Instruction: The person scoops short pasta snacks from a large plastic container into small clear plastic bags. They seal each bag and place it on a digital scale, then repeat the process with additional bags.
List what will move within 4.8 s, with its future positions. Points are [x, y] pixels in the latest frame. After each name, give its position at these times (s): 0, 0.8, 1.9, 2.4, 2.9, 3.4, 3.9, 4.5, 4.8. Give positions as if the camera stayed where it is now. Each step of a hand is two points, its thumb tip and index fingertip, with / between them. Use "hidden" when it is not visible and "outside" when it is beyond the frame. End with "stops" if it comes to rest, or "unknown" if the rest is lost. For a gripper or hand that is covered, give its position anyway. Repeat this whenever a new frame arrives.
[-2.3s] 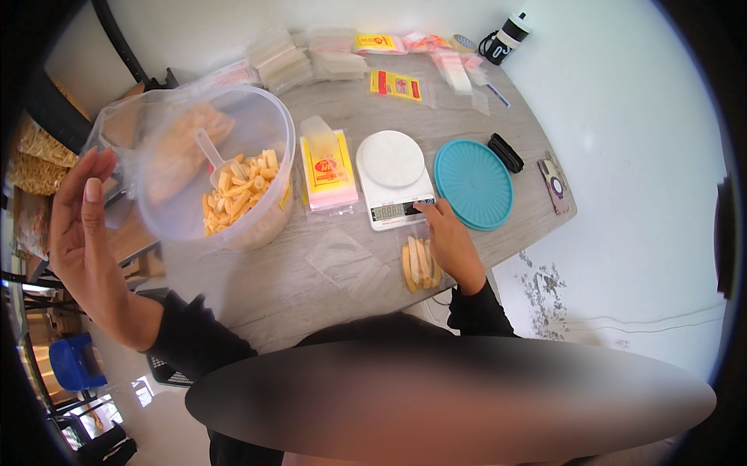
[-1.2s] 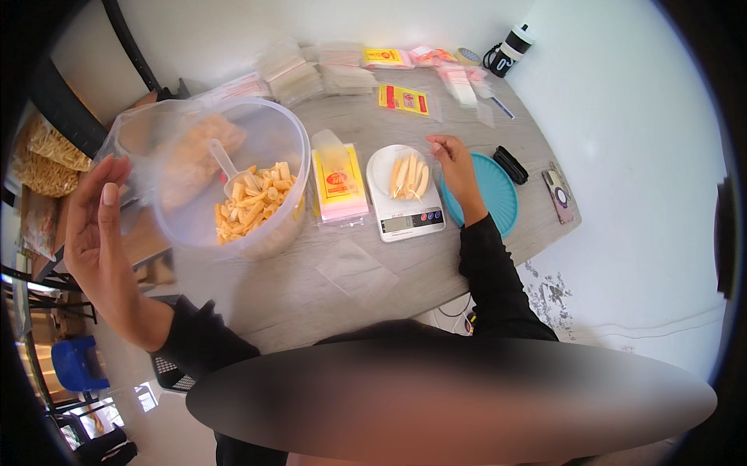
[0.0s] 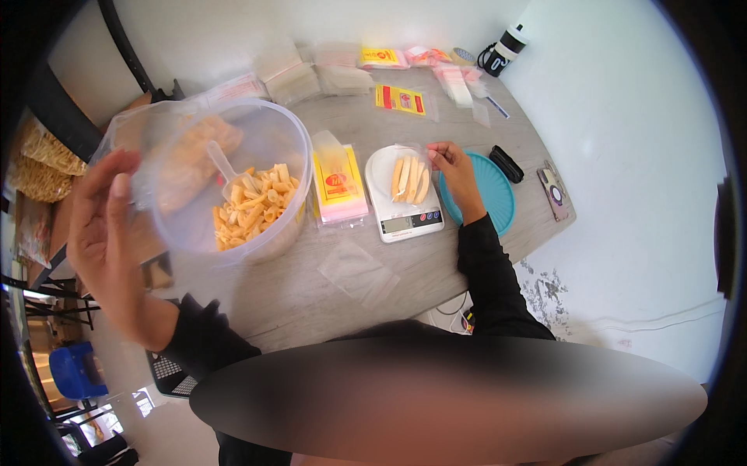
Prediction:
small clear plastic snack bag: [410, 177] [276, 190] [255, 176] [255, 175] [261, 173] [262, 178] [261, 179] [257, 184] [258, 185]
left hand: [121, 177]/[121, 155] [270, 152]/[269, 127] [251, 157]/[244, 137] [255, 148]/[256, 135] [261, 151]/[262, 139] [258, 144]/[257, 140] [257, 147]/[260, 146] [242, 143]/[245, 142] [249, 142]/[251, 140]
right hand: [431, 152]/[427, 148] [307, 109]/[302, 94] [293, 139]/[299, 126] [284, 144]/[288, 134] stops

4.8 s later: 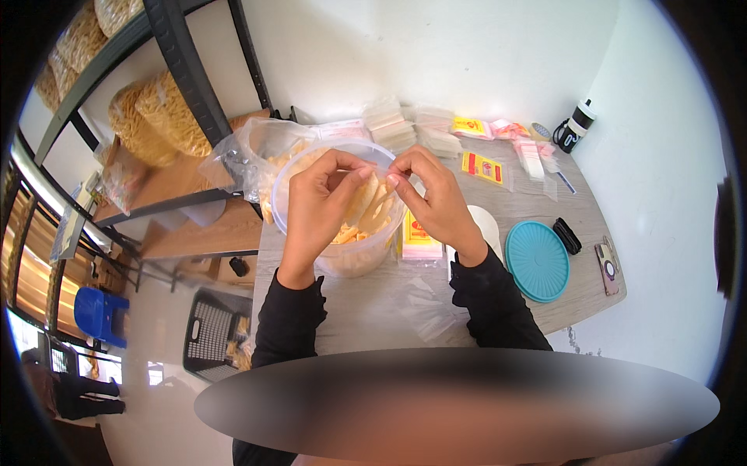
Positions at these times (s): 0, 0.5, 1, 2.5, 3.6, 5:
small clear plastic snack bag: [370, 202] [373, 202] [301, 218] hidden hidden hidden
small clear plastic snack bag: [431, 309] [431, 309] [431, 309] [417, 304] [371, 217] [370, 220]
left hand: [368, 170]/[369, 169] [367, 175]/[366, 173] [272, 187]/[271, 177] [399, 335]/[405, 311] [378, 208]/[379, 197] [381, 214]/[368, 203]
right hand: [391, 180]/[397, 176] [391, 182]/[396, 174] [430, 160]/[428, 149] [439, 317]/[439, 309] [401, 196]/[401, 192] [396, 211]/[406, 195]

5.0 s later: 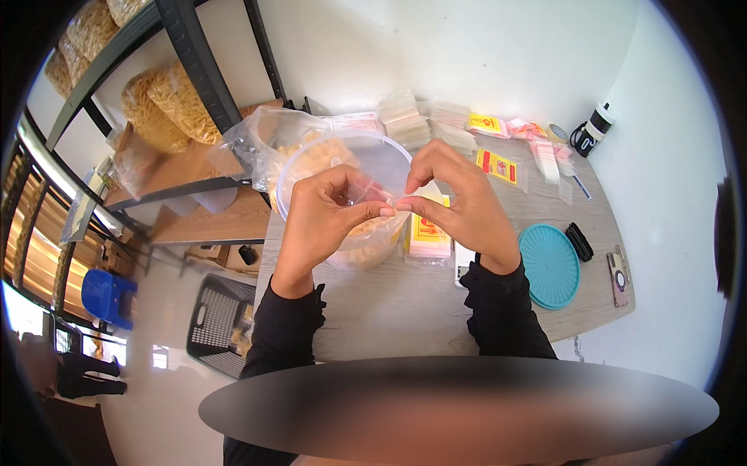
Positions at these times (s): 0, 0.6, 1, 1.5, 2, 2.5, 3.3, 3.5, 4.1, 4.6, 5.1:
small clear plastic snack bag: [376, 213] [380, 207] [388, 201] [377, 208] [376, 210] [388, 223] [343, 279] [291, 274] [319, 250] [342, 276] [356, 287]
translucent plastic scoop: [343, 196] [343, 196] [343, 196] [343, 196] [343, 196] [343, 196] [343, 196] [343, 196] [344, 194] [346, 187] [362, 204]
large round clear plastic container: [349, 199] [349, 199] [349, 199] [349, 199] [349, 199] [349, 199] [349, 199] [349, 199] [348, 201] [347, 198] [369, 205]
left hand: [386, 208]/[374, 196] [384, 200]/[380, 185] [384, 197]/[380, 186] [372, 203]/[369, 188] [355, 216]/[355, 194] [355, 231]/[352, 197] [350, 311]/[351, 253] [316, 290]/[297, 241] [327, 253]/[319, 230] [329, 279]/[334, 262] [346, 294]/[352, 278]
right hand: [401, 205]/[413, 189] [407, 193]/[414, 185] [407, 194]/[412, 181] [401, 196]/[400, 191] [390, 216]/[383, 202] [404, 220]/[382, 210] [383, 267]/[372, 261] [386, 204]/[376, 192] [352, 173]/[341, 175] [372, 180]/[366, 176] [385, 208]/[379, 200]

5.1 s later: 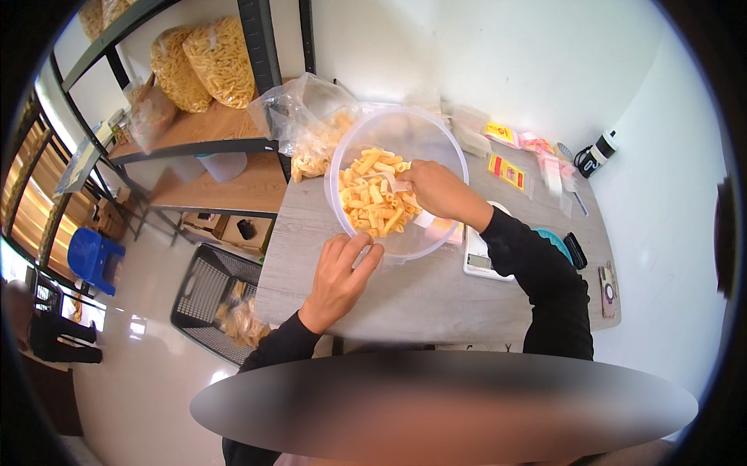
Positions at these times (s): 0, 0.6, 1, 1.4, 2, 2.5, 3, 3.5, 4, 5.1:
small clear plastic snack bag: [376, 259] [366, 261] [341, 248] [367, 140] [395, 155] [381, 155] [383, 165] [379, 162] [371, 164] [377, 129]
translucent plastic scoop: [386, 183] [374, 171] [379, 159] [430, 114] [441, 133] [433, 130] [410, 141] [403, 133] [429, 105] [380, 208]
large round clear plastic container: [397, 183] [383, 181] [383, 198] [387, 202] [387, 202] [387, 202] [387, 202] [387, 202] [387, 202] [395, 202]
left hand: [366, 264]/[376, 247] [363, 262]/[364, 235] [351, 262]/[347, 214] [390, 161]/[370, 126] [419, 169]/[391, 157] [397, 181]/[379, 148] [403, 183]/[382, 160] [391, 181]/[382, 148] [388, 158]/[376, 133] [395, 142]/[370, 111]
right hand: [408, 190]/[402, 182] [413, 163]/[393, 164] [420, 144]/[405, 145] [472, 107]/[463, 106] [479, 116]/[466, 114] [472, 111]/[457, 110] [437, 115]/[424, 115] [424, 104]/[409, 109] [471, 107]/[460, 99] [390, 186]/[386, 193]

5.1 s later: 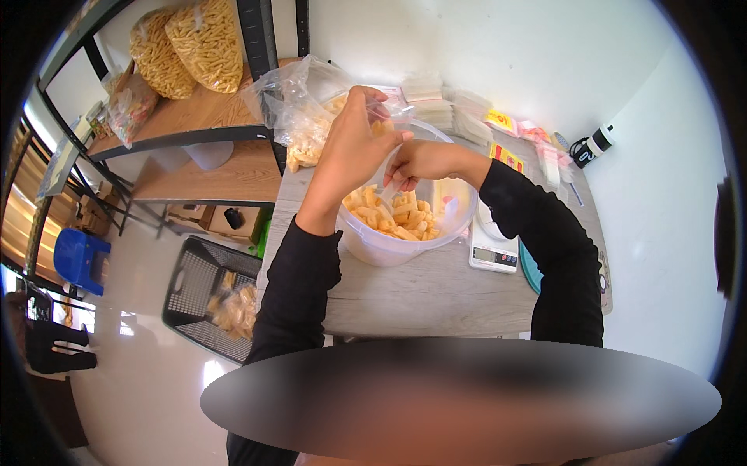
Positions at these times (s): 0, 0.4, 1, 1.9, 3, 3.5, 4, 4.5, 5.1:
small clear plastic snack bag: [389, 119] [379, 108] [390, 144] [392, 152] [401, 157] [393, 161] [396, 164] stops
translucent plastic scoop: [384, 200] [402, 182] [470, 123] [438, 116] [430, 193] stops
left hand: [409, 134]/[380, 99] [403, 128]/[364, 89] [403, 167]/[396, 117] [410, 175]/[390, 119] [402, 141]/[405, 129] [400, 144]/[401, 139] [399, 137]/[400, 138] [402, 143]/[401, 141] [406, 142]/[406, 138]
right hand: [395, 178]/[390, 185] [433, 152]/[421, 159] [518, 111]/[502, 112] [491, 94]/[472, 91] [431, 145]/[434, 139] [425, 152]/[427, 144] [430, 155]/[435, 151] [425, 167]/[421, 158] [425, 164]/[426, 157]

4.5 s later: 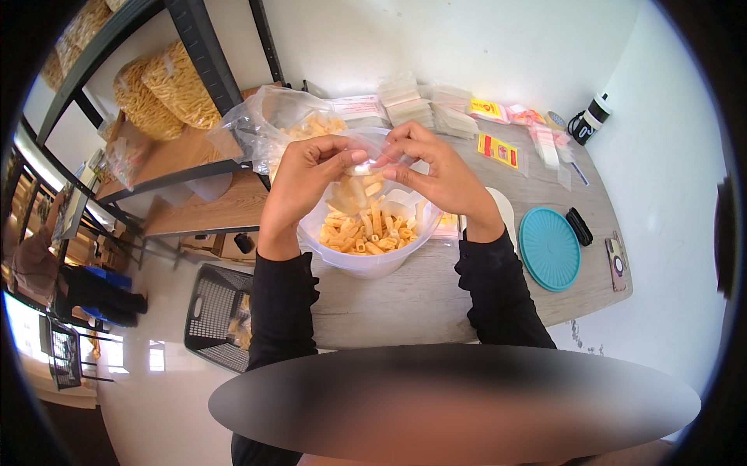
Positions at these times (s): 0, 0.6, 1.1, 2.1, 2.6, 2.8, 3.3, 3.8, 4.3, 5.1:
small clear plastic snack bag: [358, 185] [361, 183] [367, 173] [363, 164] [324, 151] [323, 159] [325, 149] [351, 147] [354, 142] [346, 148]
large round clear plastic container: [370, 206] [370, 206] [370, 206] [370, 206] [370, 206] [368, 203] [369, 176] [374, 180] stops
left hand: [360, 156]/[362, 153] [363, 154]/[367, 149] [357, 152]/[357, 152] [386, 176]/[359, 115] [343, 148]/[318, 113] [334, 155]/[313, 121] [343, 149]/[328, 114] [362, 155]/[352, 112] [365, 154]/[349, 109] [361, 157]/[347, 115]
right hand: [384, 176]/[382, 167] [386, 173]/[387, 165] [399, 149]/[399, 146] [378, 163]/[378, 156] [389, 263]/[380, 235] [391, 274]/[381, 254] [387, 249]/[377, 232] [378, 156]/[372, 154] [384, 144]/[383, 132] [356, 137]/[362, 126]

